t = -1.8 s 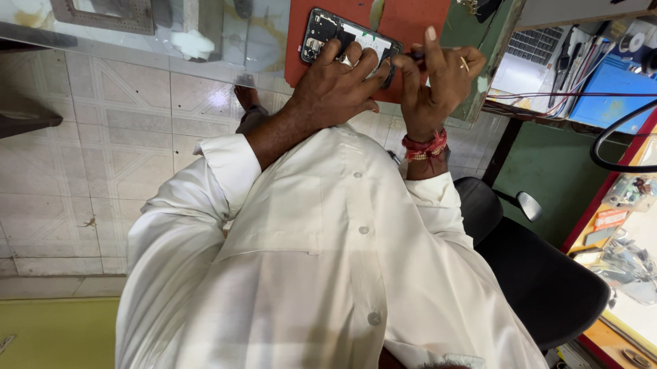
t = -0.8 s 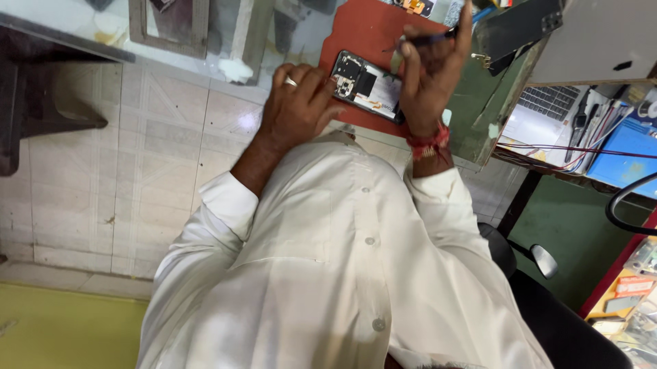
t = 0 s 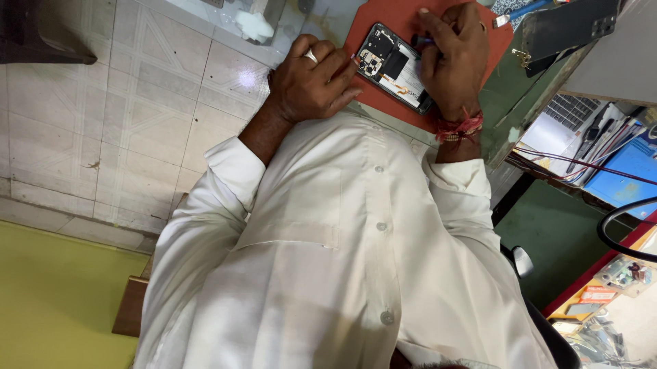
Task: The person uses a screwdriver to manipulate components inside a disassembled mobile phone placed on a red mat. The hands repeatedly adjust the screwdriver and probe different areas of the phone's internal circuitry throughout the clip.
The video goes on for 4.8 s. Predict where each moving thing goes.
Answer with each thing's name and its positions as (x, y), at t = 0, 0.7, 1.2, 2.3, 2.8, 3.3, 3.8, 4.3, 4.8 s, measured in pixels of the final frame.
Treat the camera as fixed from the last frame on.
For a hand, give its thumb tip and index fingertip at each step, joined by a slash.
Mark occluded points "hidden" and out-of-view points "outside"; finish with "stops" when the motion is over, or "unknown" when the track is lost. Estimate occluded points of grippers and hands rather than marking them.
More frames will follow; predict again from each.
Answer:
dark blue precision screwdriver: (425, 41) (480, 10) (468, 10) (417, 48) (417, 48) (417, 46) (398, 65) (407, 57) (424, 55)
left hand: (357, 91)/(353, 62) (359, 87)/(354, 66) (360, 86)/(357, 61) (356, 83)/(355, 70) (357, 90)/(354, 71) (356, 89)/(353, 72) (355, 88)/(357, 67) (357, 89)/(355, 69) (355, 75)/(357, 57)
right hand: (434, 39)/outside (467, 6)/outside (453, 12)/outside (405, 54)/(455, 16) (403, 51)/(453, 14) (403, 52)/(451, 15) (387, 65)/(416, 44) (388, 47)/(439, 5) (410, 58)/(462, 25)

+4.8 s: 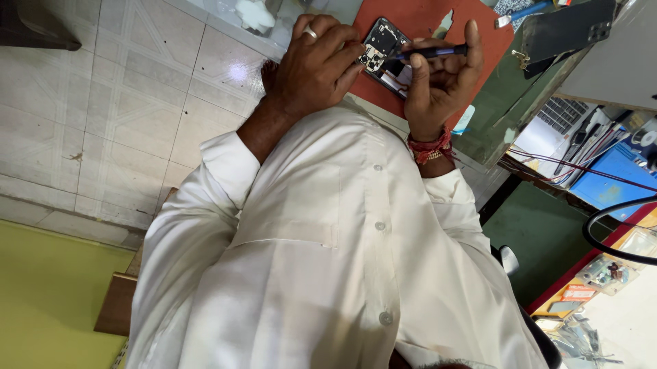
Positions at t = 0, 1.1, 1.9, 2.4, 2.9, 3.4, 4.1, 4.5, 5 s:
dark blue precision screwdriver: (433, 52) (421, 47) (393, 60) (393, 58) (394, 60) (394, 59) (389, 61) (394, 53) (484, 2)
left hand: (359, 68)/(363, 50) (359, 74)/(362, 65) (356, 77)/(358, 68) (359, 70)/(361, 63) (359, 75)/(361, 66) (361, 80)/(366, 69) (371, 95)/(376, 72) (375, 94)/(376, 70) (369, 103)/(382, 62)
right hand: (417, 54)/(474, 23) (405, 37)/outside (389, 59)/(412, 36) (391, 60)/(409, 36) (389, 62)/(404, 37) (388, 63)/(407, 37) (384, 62)/(400, 39) (383, 54)/(415, 16) outside

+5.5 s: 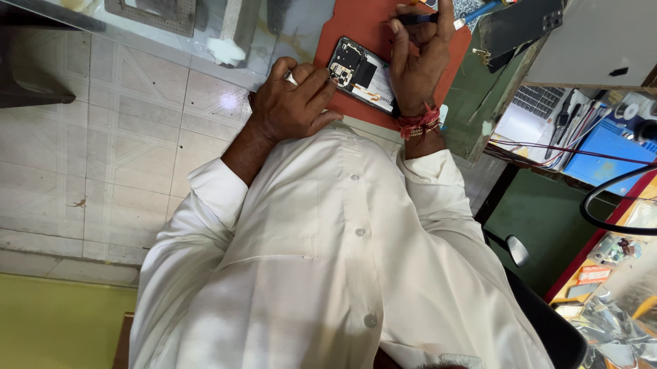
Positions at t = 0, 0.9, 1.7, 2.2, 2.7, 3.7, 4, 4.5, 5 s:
dark blue precision screwdriver: (415, 18) (391, 51) (383, 48) (383, 49) (367, 58) (357, 57) (362, 54) hidden hidden
left hand: (342, 119)/(332, 81) (341, 116)/(325, 88) (342, 115)/(326, 90) (343, 116)/(324, 92) (341, 116)/(323, 95) (343, 117)/(341, 89) (344, 117)/(343, 87) (357, 111)/(362, 103) (368, 119)/(358, 108)
right hand: (398, 23)/outside (370, 52)/(427, 15) (360, 47)/(418, 6) (359, 47)/(415, 6) (351, 51)/(383, 14) (350, 57)/(361, 27) (350, 56)/(368, 20) (348, 52)/(358, 21) (365, 51)/(369, 30)

